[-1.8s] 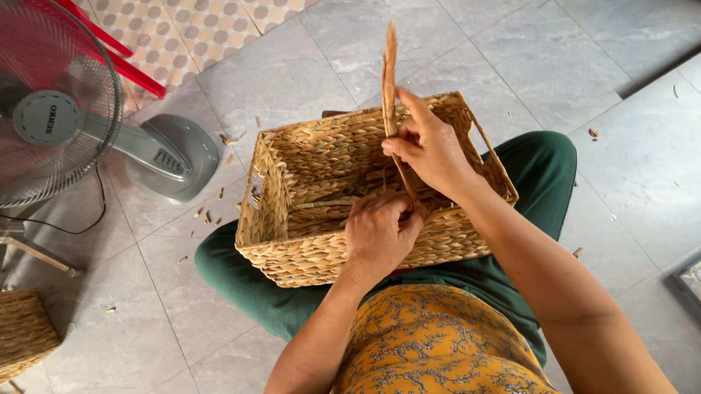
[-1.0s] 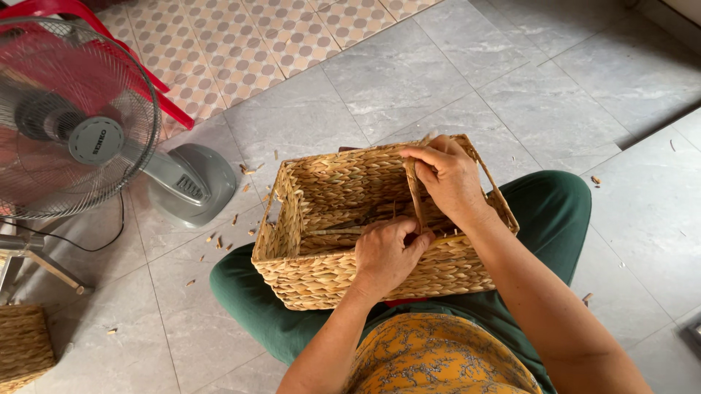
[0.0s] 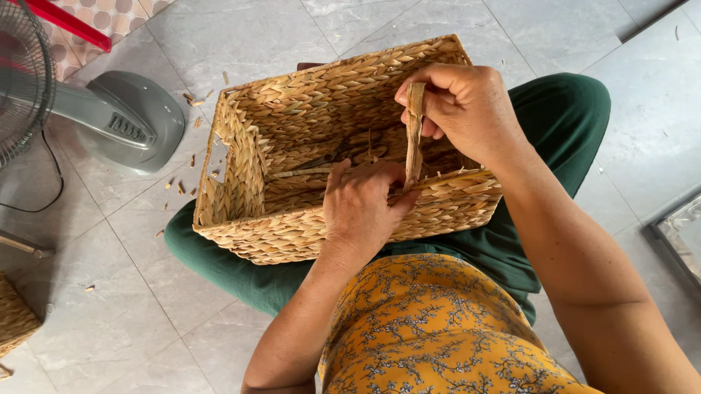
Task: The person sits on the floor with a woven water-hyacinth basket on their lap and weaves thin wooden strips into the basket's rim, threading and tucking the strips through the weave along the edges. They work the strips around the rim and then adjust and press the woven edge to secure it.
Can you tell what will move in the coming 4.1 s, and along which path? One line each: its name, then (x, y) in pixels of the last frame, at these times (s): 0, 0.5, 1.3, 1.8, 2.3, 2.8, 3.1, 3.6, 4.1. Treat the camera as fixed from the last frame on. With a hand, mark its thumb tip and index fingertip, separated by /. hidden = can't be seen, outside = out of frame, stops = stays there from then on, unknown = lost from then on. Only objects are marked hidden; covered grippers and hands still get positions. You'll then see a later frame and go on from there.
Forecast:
woven water-hyacinth basket: (340, 155) (347, 149) (354, 142) (353, 134) (357, 138) (357, 144) (355, 149) stops
tan dried weaving strip: (415, 120) (414, 139) (467, 239) (553, 205) (489, 270) (396, 90) (415, 112) (395, 136) (403, 149)
left hand: (417, 193)/(404, 180) (410, 191)/(398, 184) (404, 174)/(395, 177) (405, 172)/(393, 166) (388, 179)/(411, 163) (416, 180)/(403, 171) (417, 182)/(406, 173) (411, 184)/(392, 170) (408, 179)/(397, 176)
right hand: (415, 91)/(400, 93) (407, 134)/(398, 134) (542, 283)/(525, 286) (491, 200)/(484, 194) (420, 238)/(406, 226) (404, 60)/(382, 51) (421, 91)/(415, 87) (399, 119)/(393, 128) (432, 186)/(429, 173)

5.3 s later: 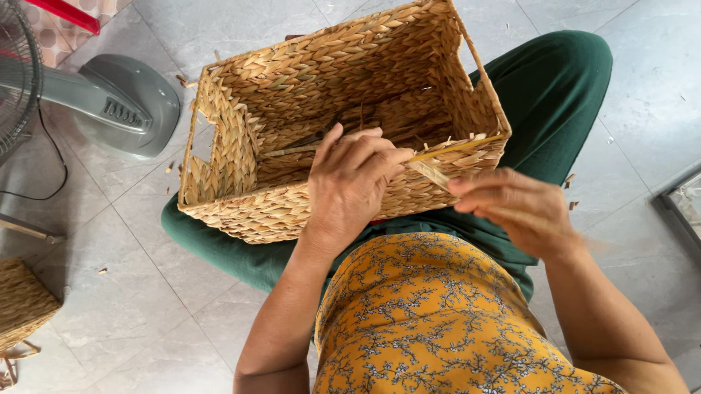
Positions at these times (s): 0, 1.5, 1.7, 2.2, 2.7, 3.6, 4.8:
woven water-hyacinth basket: (337, 126) (340, 125) (339, 123) (336, 125) (339, 122) (335, 131) (329, 141)
tan dried weaving strip: (482, 202) (403, 108) (401, 107) (401, 112) (407, 130) (464, 191) (400, 107)
left hand: (401, 168)/(405, 152) (417, 162)/(401, 150) (416, 162)/(402, 142) (399, 157)/(393, 153) (400, 151)/(387, 154) (399, 168)/(394, 160) (407, 174)/(403, 159)
right hand: (464, 215)/(454, 205) (414, 77)/(405, 79) (410, 80)/(401, 84) (427, 120)/(430, 97) (422, 184)/(429, 174) (477, 201)/(466, 193) (415, 79)/(407, 71)

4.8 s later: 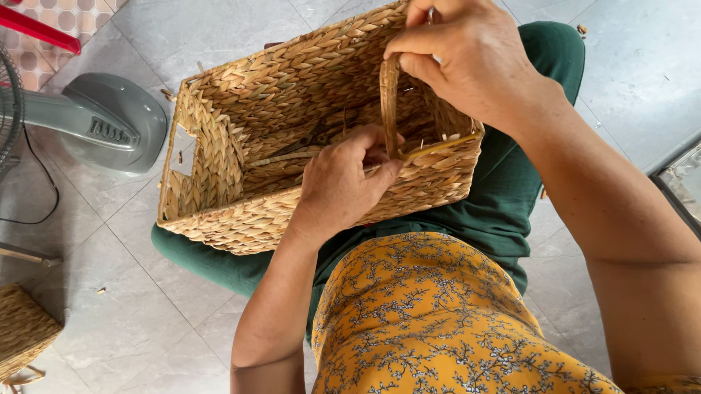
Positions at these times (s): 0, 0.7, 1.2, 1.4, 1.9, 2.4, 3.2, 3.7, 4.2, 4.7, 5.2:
woven water-hyacinth basket: (318, 131) (310, 142) (308, 142) (308, 142) (311, 141) (310, 140) (309, 138) (299, 129) (310, 132) (304, 134) (304, 133)
tan dried weaving strip: (389, 90) (383, 130) (379, 133) (386, 130) (387, 137) (446, 210) (427, 236) (374, 70) (400, 98) (388, 127) (386, 127)
left hand: (402, 161)/(397, 146) (399, 172)/(382, 167) (383, 166)/(376, 162) (387, 154)/(379, 159) (387, 155)/(378, 161) (390, 153)/(383, 160) (386, 175)/(394, 154) (403, 155)/(387, 148) (399, 162)/(383, 151) (396, 168)/(377, 149) (389, 153)/(371, 152)
right hand: (403, 58)/(394, 51) (399, 112)/(384, 101) (405, 144)/(404, 122) (401, 187)/(401, 174) (397, 186)/(399, 177) (434, 202)/(425, 191) (400, 231)/(391, 211) (383, 48)/(350, 31) (426, 62)/(406, 52) (397, 110)/(377, 102) (399, 136)/(389, 103)

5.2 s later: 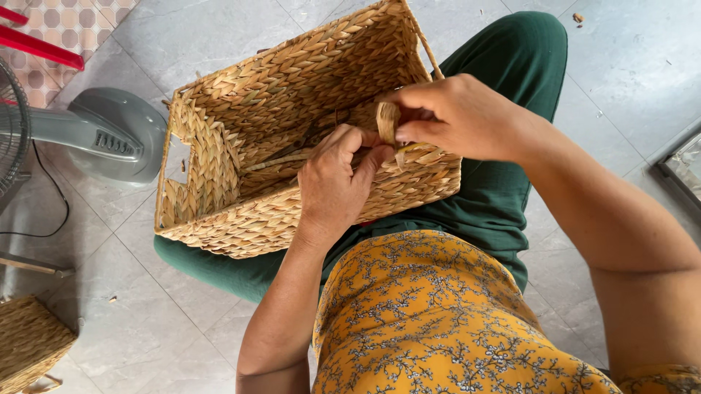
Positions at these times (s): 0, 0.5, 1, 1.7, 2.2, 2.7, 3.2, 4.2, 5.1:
woven water-hyacinth basket: (307, 134) (305, 136) (307, 140) (298, 149) (296, 147) (298, 148) (296, 146) (299, 138) (295, 137)
tan dried weaving strip: (387, 123) (391, 158) (434, 182) (389, 99) (383, 129) (380, 135) (381, 142) (414, 179) (378, 98)
left hand: (391, 148)/(373, 148) (389, 147)/(374, 151) (389, 148)/(373, 146) (392, 169)/(388, 158) (386, 159)/(391, 152) (393, 171)/(382, 155) (392, 168)/(374, 153) (387, 152)/(383, 155) (400, 151)/(385, 148)
right hand: (400, 130)/(389, 99) (410, 199)/(418, 193) (421, 187)/(415, 177) (390, 118)/(391, 67) (393, 110)/(383, 100) (391, 113)/(378, 109) (393, 125)/(379, 119) (427, 199)/(420, 187) (383, 90)/(367, 42)

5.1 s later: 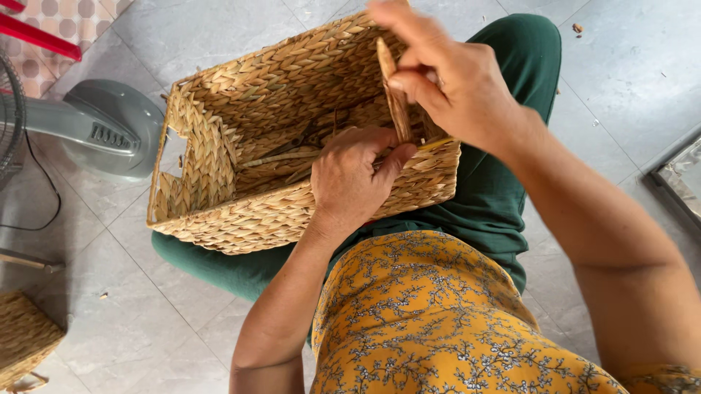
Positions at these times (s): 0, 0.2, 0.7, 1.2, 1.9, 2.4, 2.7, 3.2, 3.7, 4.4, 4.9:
tan dried weaving strip: (394, 93) (405, 103) (402, 128) (402, 137) (412, 143) (435, 161) (446, 174) (406, 101) (411, 122) (412, 141) (419, 139)
left hand: (415, 150)/(398, 146) (415, 147)/(399, 143) (409, 161)/(392, 145) (412, 161)/(388, 148) (413, 143)/(395, 149) (414, 144)/(399, 139) (423, 179)/(421, 142) (421, 142)/(412, 140) (413, 146)/(412, 136) (425, 157)/(404, 139) (402, 134)/(400, 142)
right hand: (400, 85)/(386, 33) (423, 97)/(396, 86) (414, 106)/(394, 105) (415, 130)/(398, 123) (420, 187)/(426, 181) (452, 177)/(444, 171) (462, 200)/(459, 188) (423, 92)/(387, 75) (429, 107)/(417, 104) (432, 132)/(429, 124) (441, 159)/(431, 143)

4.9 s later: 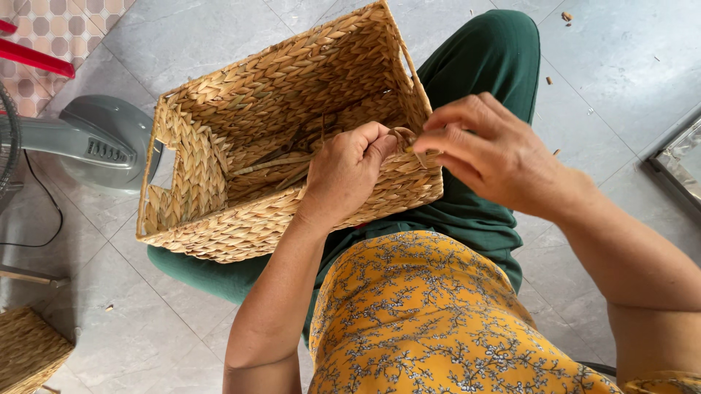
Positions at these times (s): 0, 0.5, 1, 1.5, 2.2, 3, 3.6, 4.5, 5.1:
woven water-hyacinth basket: (291, 136) (295, 133) (296, 134) (315, 131) (284, 116) (268, 110) (266, 99) (269, 105) (276, 100)
tan dried weaving strip: (407, 142) (429, 152) (415, 159) (389, 110) (395, 110) (434, 150) (436, 114) (434, 91) (432, 81)
left hand: (391, 137)/(390, 145) (397, 139)/(386, 145) (399, 159)/(401, 146) (394, 144)/(386, 140) (358, 169)/(350, 146) (338, 214)/(330, 174) (331, 176)/(319, 148) (291, 243)/(277, 182) (246, 194)/(229, 126)
right hand: (432, 161)/(420, 146) (442, 158)/(452, 155) (419, 181)/(424, 181) (397, 127)/(406, 96) (401, 134)/(409, 138) (422, 166)/(430, 172) (432, 129)/(434, 139) (430, 106)/(434, 120) (427, 97)/(436, 111)

